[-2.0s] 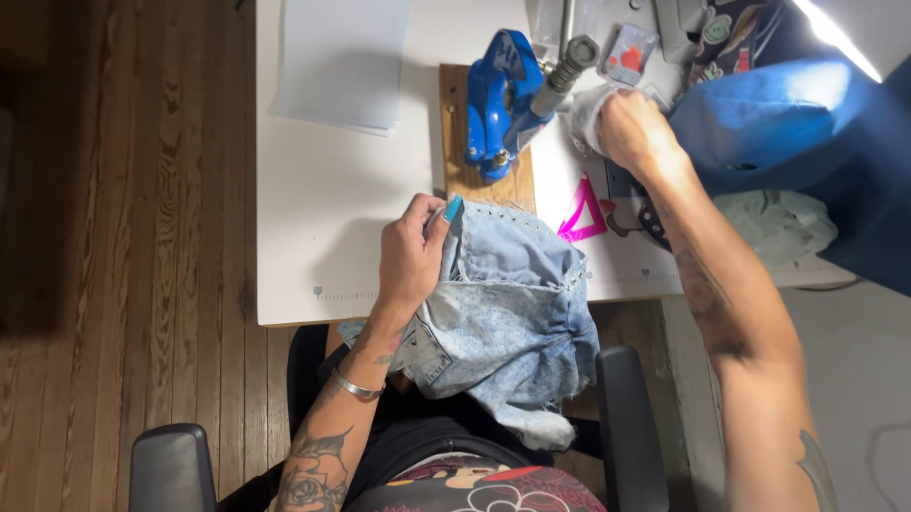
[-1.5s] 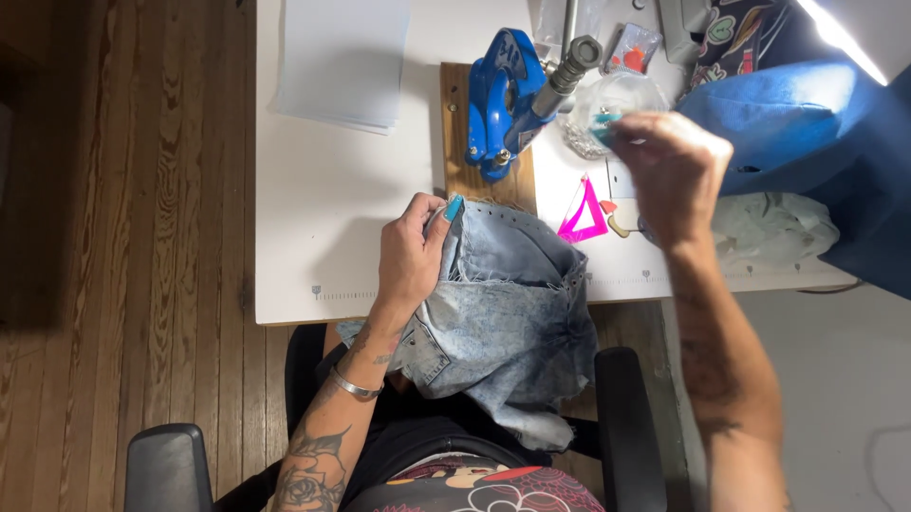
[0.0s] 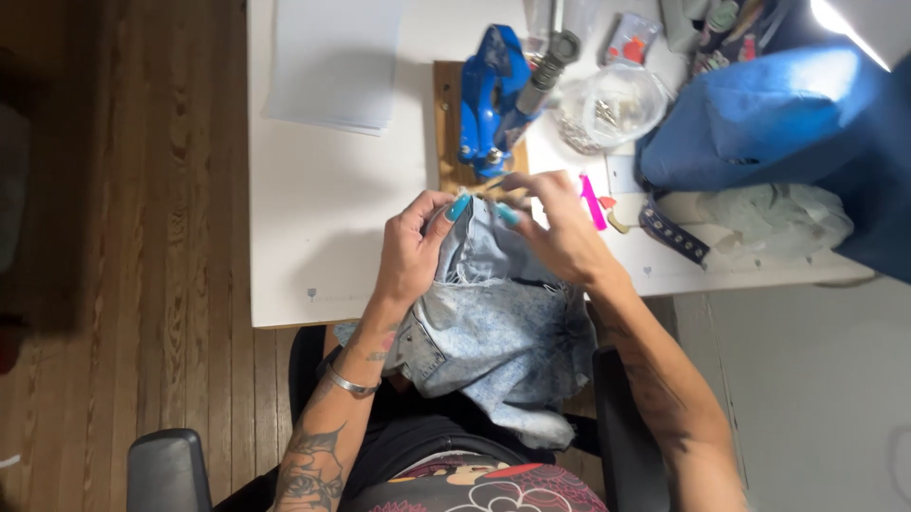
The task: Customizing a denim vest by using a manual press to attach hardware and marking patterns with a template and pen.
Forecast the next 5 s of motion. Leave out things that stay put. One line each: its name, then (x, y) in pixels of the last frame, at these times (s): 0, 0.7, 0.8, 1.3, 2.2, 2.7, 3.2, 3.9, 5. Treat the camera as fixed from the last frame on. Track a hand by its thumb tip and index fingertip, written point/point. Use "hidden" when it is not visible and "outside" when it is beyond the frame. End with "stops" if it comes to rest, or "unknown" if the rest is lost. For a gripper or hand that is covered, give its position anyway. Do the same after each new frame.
light blue denim vest: (492, 324) (504, 290) (507, 289) (502, 288) (503, 300) (499, 297) (504, 294) (483, 334) (478, 393)
blue hand press on wooden base: (485, 118) (485, 118) (485, 118) (485, 118) (490, 96) (495, 81) (484, 94) (495, 217) (495, 217)
left hand: (453, 209)/(458, 208) (467, 143)/(460, 162) (469, 143)/(463, 158) (469, 149)/(465, 158) (467, 152)/(460, 171) (470, 154)/(465, 164) (460, 152)/(466, 160) (331, 256)/(334, 249) (397, 425)/(401, 406)
right hand: (512, 213)/(507, 184) (522, 137)/(525, 155) (521, 139)/(525, 154) (514, 150)/(519, 158) outside (741, 244)/(674, 264) (566, 14)/outside (588, 289)/(574, 255) (577, 358)/(576, 346)

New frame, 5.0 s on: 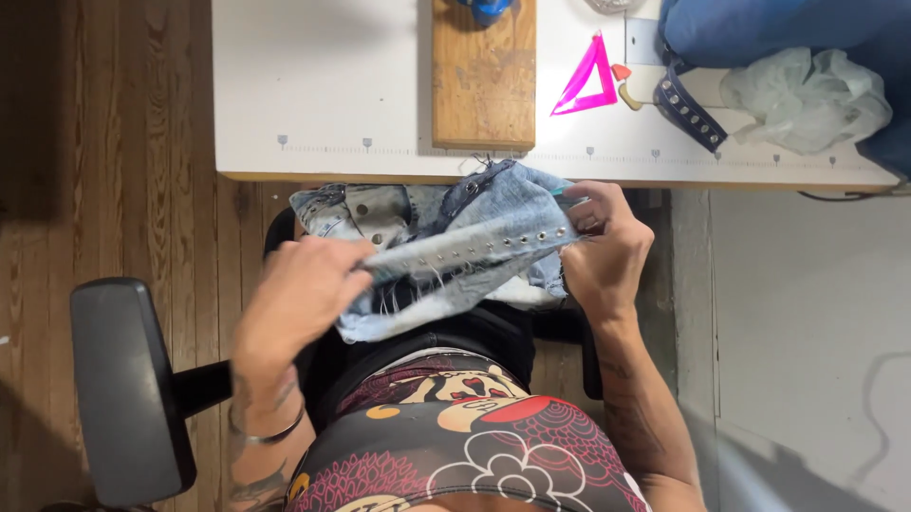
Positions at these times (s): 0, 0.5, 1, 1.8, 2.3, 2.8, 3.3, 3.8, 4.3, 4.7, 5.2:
light blue denim vest: (455, 249) (420, 120) (352, 141) (411, 185) (393, 171) (382, 174) (371, 165) (333, 145) (366, 204) (442, 445) (411, 261)
blue hand press on wooden base: (484, 43) (484, 43) (484, 43) (484, 43) (484, 43) (484, 43) (484, 43) (484, 43) (484, 43) (484, 43) outside
right hand: (565, 221)/(565, 198) (742, 70)/(703, 93) outside (518, 88)/(516, 93) (526, 116)/(526, 114) (514, 93)/(515, 79) (502, 252)/(506, 243) (461, 299)/(466, 259) (448, 306)/(472, 267) (721, 435)/(735, 410) (499, 149)/(534, 136)

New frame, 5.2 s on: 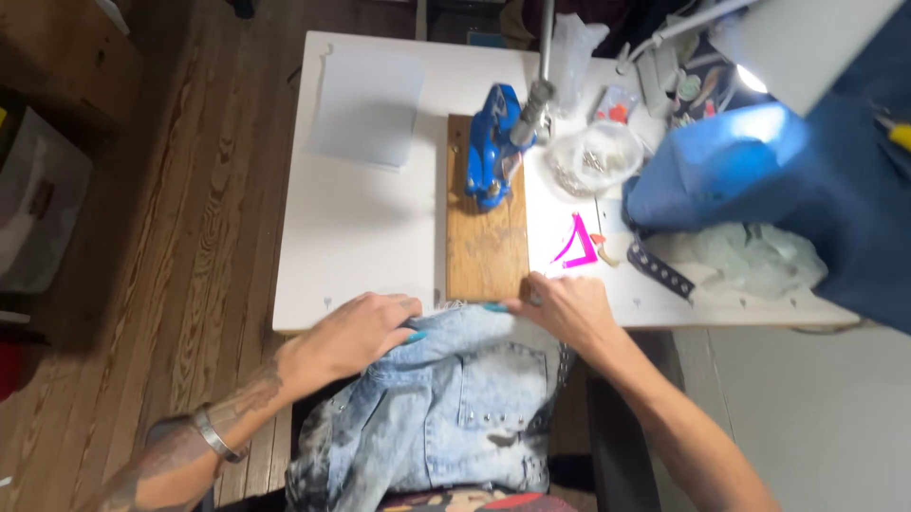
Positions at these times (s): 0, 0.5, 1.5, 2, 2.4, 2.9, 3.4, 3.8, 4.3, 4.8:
light blue denim vest: (434, 405) (427, 350) (417, 344) (499, 444) (503, 471) (441, 330) (438, 283) (427, 303) stops
blue hand press on wooden base: (488, 174) (479, 112) (476, 121) stops
left hand: (411, 333)/(421, 312) (408, 220)/(416, 215) (330, 281)/(343, 272) (310, 472)/(324, 441) outside (359, 243)/(356, 218) (378, 214)/(368, 170) (409, 258)/(403, 209) (431, 252)/(430, 212) (476, 274)/(487, 226)
right hand: (506, 306)/(534, 293) (496, 237)/(517, 242) (595, 334)/(594, 321) outside outside (552, 241)/(561, 234) (529, 216)/(528, 193) (498, 277)/(505, 228) (578, 246)/(581, 211) (557, 237)/(573, 205)

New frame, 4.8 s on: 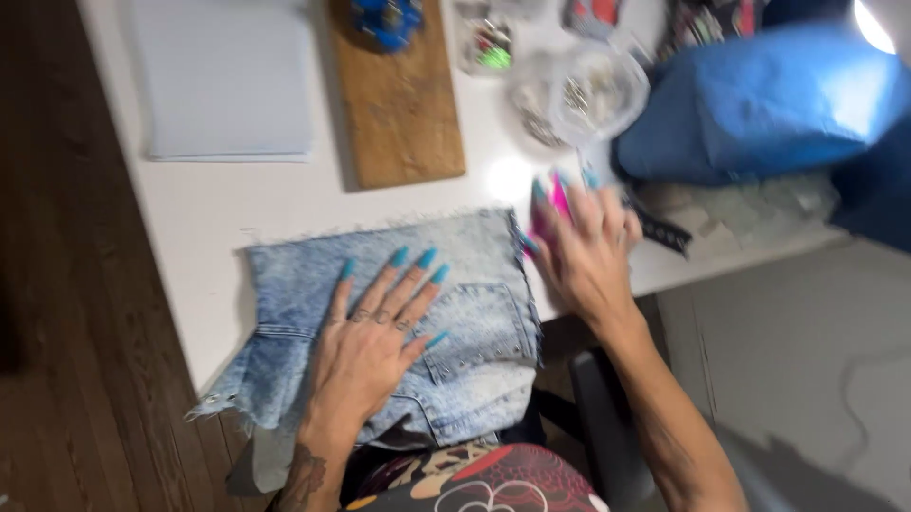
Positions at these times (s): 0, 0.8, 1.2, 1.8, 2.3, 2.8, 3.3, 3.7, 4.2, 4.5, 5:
pink triangle ruler: (555, 206) (675, 307) (465, 296) (377, 280) (383, 279) (479, 254) stops
left hand: (436, 333)/(441, 270) (419, 343)/(416, 281) (450, 288)/(447, 271) (364, 257)/(355, 242) (371, 256)/(362, 240) (476, 227)/(448, 215) (469, 277)/(474, 239) (468, 274)/(473, 234) (478, 278)/(486, 238) stops
right hand: (532, 241)/(550, 198) (601, 330)/(595, 322) (517, 311)/(517, 290) (498, 287)/(491, 231) (492, 294)/(488, 239) (495, 294)/(519, 215) (500, 287)/(500, 225) (495, 298)/(491, 246) (498, 291)/(493, 242) (499, 289)/(492, 242) (608, 215)/(612, 184)

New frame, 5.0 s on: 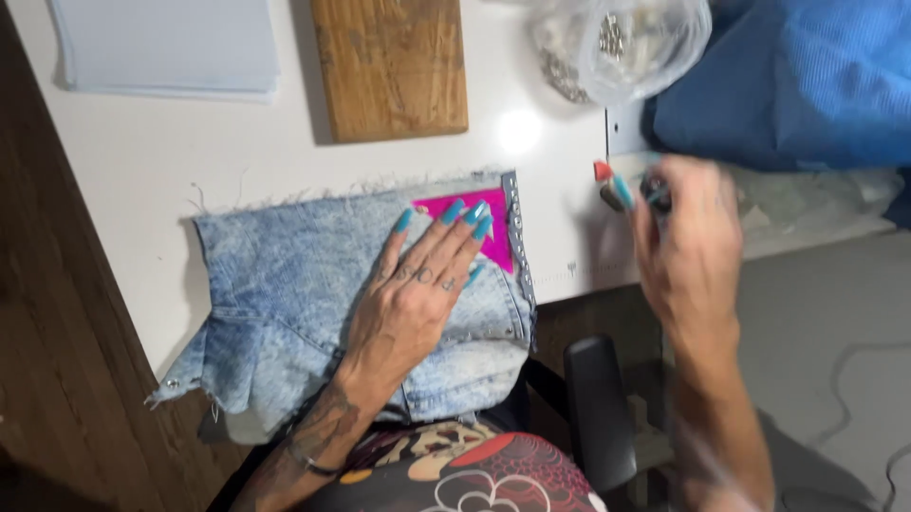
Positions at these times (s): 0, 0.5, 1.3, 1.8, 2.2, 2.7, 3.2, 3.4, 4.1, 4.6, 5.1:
left hand: (464, 275)/(481, 233) (454, 284)/(471, 243) (444, 279)/(479, 242) (441, 279)/(482, 244) (432, 282)/(476, 244) (429, 290)/(473, 247) (426, 294)/(468, 251) (424, 294)/(466, 250) (432, 299)/(464, 251) stops
right hand: (630, 202)/(641, 167) (577, 169)/(602, 175) (503, 300)/(515, 294) (514, 294)/(518, 284) (582, 181)/(582, 176) (569, 169)/(567, 157) (509, 195)/(501, 181) (502, 195)/(496, 184) (489, 203)/(480, 195) (514, 192)/(533, 201) (503, 186)/(523, 170)

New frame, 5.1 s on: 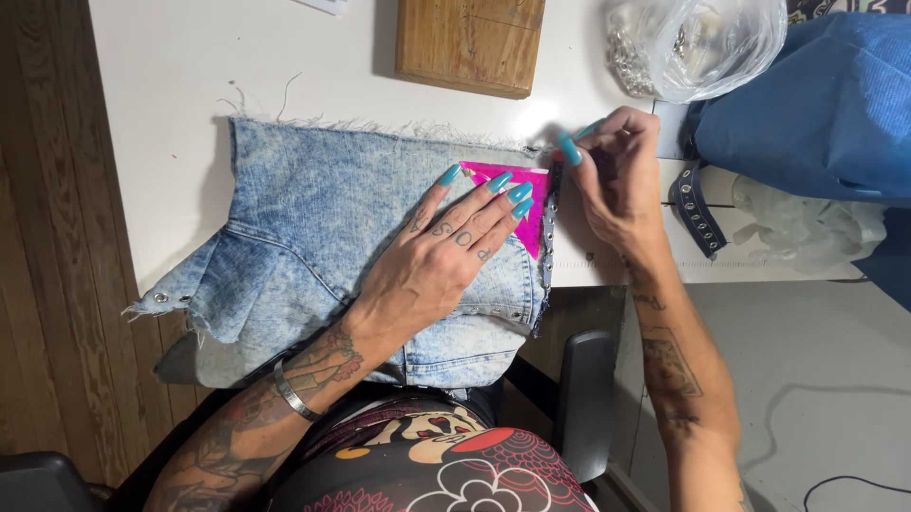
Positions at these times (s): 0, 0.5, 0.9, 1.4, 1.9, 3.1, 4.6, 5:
red tailor's chalk: hidden hidden hidden hidden (582, 138) hidden (563, 146) hidden
right hand: (567, 152)/(593, 138) (552, 163)/(575, 156) (563, 151)/(591, 140) (578, 146)/(610, 139) (598, 129)/(600, 126) (550, 140)/(552, 143) (580, 132)/(615, 122) (541, 150)/(568, 137)

